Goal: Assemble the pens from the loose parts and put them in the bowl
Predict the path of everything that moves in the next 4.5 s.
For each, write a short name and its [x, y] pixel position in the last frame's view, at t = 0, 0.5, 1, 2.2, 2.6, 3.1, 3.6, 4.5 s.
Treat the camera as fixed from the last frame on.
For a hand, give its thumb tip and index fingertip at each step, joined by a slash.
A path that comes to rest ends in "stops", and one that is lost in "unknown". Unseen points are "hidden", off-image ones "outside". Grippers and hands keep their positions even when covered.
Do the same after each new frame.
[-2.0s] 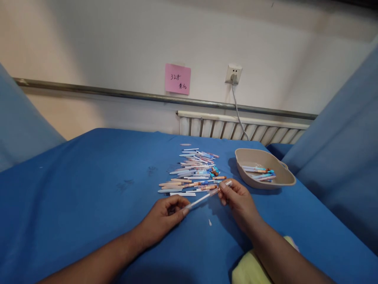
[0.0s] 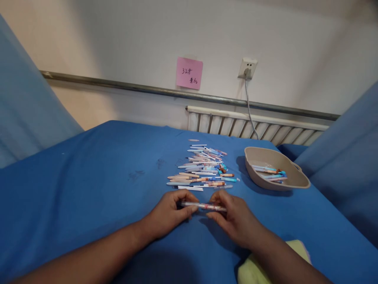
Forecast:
pale pink pen barrel: [191, 204] [191, 205] [191, 205] [191, 204] [195, 209] [191, 202] [194, 195] [201, 197]
pink patterned pen top: [215, 208] [214, 208] [210, 208] [212, 206] [210, 212] [210, 207] [212, 203] [225, 196]
left hand: [198, 210]/[198, 209] [200, 208]/[197, 209] [198, 209]/[196, 210] [197, 206]/[196, 207] [197, 212]/[197, 213] [197, 206]/[195, 206] [195, 205]/[194, 188] [194, 194]/[195, 201]
right hand: [210, 212]/[210, 206] [209, 214]/[209, 207] [208, 213]/[206, 208] [211, 211]/[210, 209] [208, 212]/[213, 222] [212, 208]/[211, 210] [213, 201]/[217, 208] [216, 195]/[219, 199]

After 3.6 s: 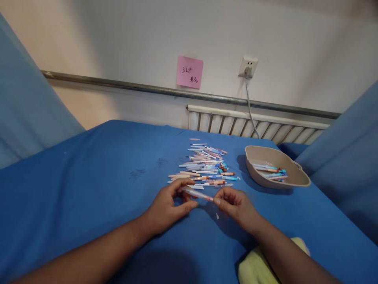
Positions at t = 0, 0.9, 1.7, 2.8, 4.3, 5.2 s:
pale pink pen barrel: [195, 193] [201, 195] [202, 199] [284, 171] [273, 180] [273, 180]
pink patterned pen top: [213, 200] [225, 194] [225, 190] [297, 164] [284, 178] [284, 178]
white ink refill: [192, 186] [192, 186] [192, 186] [192, 186] [192, 186] [196, 194]
pink patterned pen top: hidden hidden hidden [225, 183] [225, 183] [222, 193]
left hand: [196, 203]/[194, 186] [195, 192]/[196, 199] [200, 205]/[198, 205] [198, 204]/[198, 205] [184, 182]/[186, 182] [188, 193]/[189, 197]
right hand: [214, 199]/[218, 206] [217, 193]/[220, 197] [215, 193]/[216, 195] [288, 164]/[303, 160] [218, 207]/[217, 208] [230, 196]/[224, 195]

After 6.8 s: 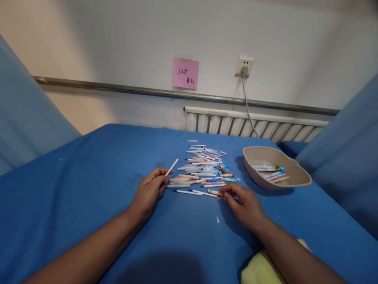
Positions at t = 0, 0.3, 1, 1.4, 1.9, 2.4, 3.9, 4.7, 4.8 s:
white ink refill: [171, 168] [173, 177] [180, 180] [190, 186] [218, 192] [226, 189] [211, 211] [214, 206] [208, 203]
pale pink pen barrel: hidden hidden hidden [182, 186] [207, 206] [200, 202] [202, 216] [201, 213] [197, 209]
left hand: [169, 177]/[173, 175] [173, 186]/[177, 186] [178, 187]/[177, 185] [187, 192]/[187, 188] [204, 209]/[200, 212] [200, 206]/[196, 209] [208, 218]/[211, 218] [208, 211]/[210, 213] [204, 206]/[206, 208]
right hand: [226, 194]/[220, 195] [225, 196]/[219, 197] [224, 200]/[217, 201] [217, 201]/[211, 195] [233, 184]/[231, 192] [240, 181]/[239, 188] [215, 204]/[221, 212] [223, 193]/[220, 207] [231, 184]/[228, 194]

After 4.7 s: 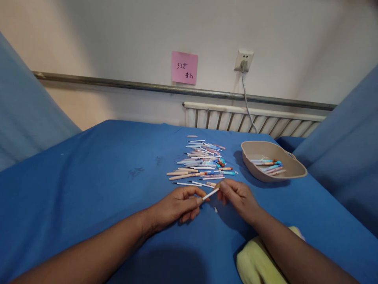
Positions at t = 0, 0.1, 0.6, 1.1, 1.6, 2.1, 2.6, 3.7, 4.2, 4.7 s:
white ink refill: [210, 194] [205, 192] [197, 179] [199, 187] [201, 190] hidden hidden hidden hidden hidden
pale pink pen barrel: [198, 202] [195, 198] [187, 187] [189, 193] [190, 195] [190, 202] [189, 200] [192, 203] [191, 204] [194, 206]
pink patterned pen top: hidden hidden [220, 190] [216, 184] [216, 186] [207, 197] [206, 200] [206, 204] [207, 204] [209, 208]
left hand: [205, 200]/[207, 202] [201, 195]/[204, 198] [192, 185]/[194, 186] [194, 193]/[197, 193] [195, 195]/[199, 197] [201, 205]/[199, 202] [198, 205]/[197, 205] [198, 208]/[197, 208] [198, 211]/[198, 210] [200, 212]/[200, 210]
right hand: [220, 183]/[217, 197] [228, 175]/[224, 186] [229, 193]/[225, 191] [223, 184]/[222, 189] [224, 183]/[224, 191] [214, 194]/[211, 201] [211, 203]/[211, 205] [210, 206]/[211, 208] [209, 208]/[209, 211] [209, 206]/[211, 214]

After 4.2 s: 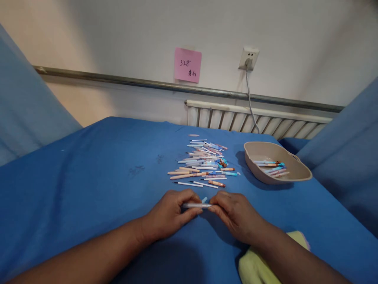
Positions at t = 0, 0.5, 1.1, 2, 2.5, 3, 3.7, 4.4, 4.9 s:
pale pink pen barrel: [193, 205] [196, 207] [194, 206] [197, 203] [198, 205] [205, 197] [210, 197] [278, 164] hidden
pink patterned pen top: [210, 206] [212, 211] [208, 208] [218, 207] [211, 207] [225, 190] [227, 183] [294, 154] hidden
left hand: [201, 212]/[200, 211] [202, 213]/[202, 212] [202, 212]/[202, 212] [200, 208]/[199, 208] [201, 213]/[203, 203] [199, 195]/[197, 203] [207, 208]/[200, 210] [202, 199]/[201, 203] [197, 194]/[197, 196]
right hand: [211, 210]/[211, 212] [212, 208]/[213, 216] [210, 212]/[206, 213] [211, 211]/[213, 210] [211, 208]/[214, 216] [220, 186]/[222, 192] [208, 200]/[210, 201] [277, 159]/[280, 168] [280, 165]/[284, 171]

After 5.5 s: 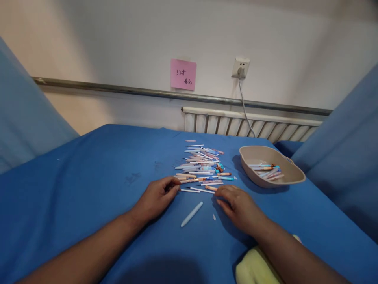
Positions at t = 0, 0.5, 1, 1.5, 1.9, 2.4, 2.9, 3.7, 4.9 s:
light blue pen barrel: [192, 214] [193, 210] [179, 187] [184, 196] [195, 204] [195, 201] [194, 205] [199, 212] [189, 192]
white ink refill: [190, 191] [190, 191] [190, 191] [198, 197] [213, 199] [220, 188] [214, 194] [207, 206] [195, 183]
left hand: [180, 187]/[181, 189] [193, 214]/[196, 205] [176, 192]/[180, 190] [186, 200]/[184, 201] [202, 208]/[196, 213] [198, 203]/[196, 213] [200, 206]/[197, 218] [205, 214]/[202, 222] [195, 192]/[193, 198]
right hand: [219, 201]/[213, 199] [216, 208]/[210, 206] [215, 210]/[210, 210] [215, 206]/[209, 197] [216, 194]/[214, 197] [235, 179]/[230, 183] [226, 183]/[219, 184] [212, 209]/[201, 205] [229, 190]/[229, 190]

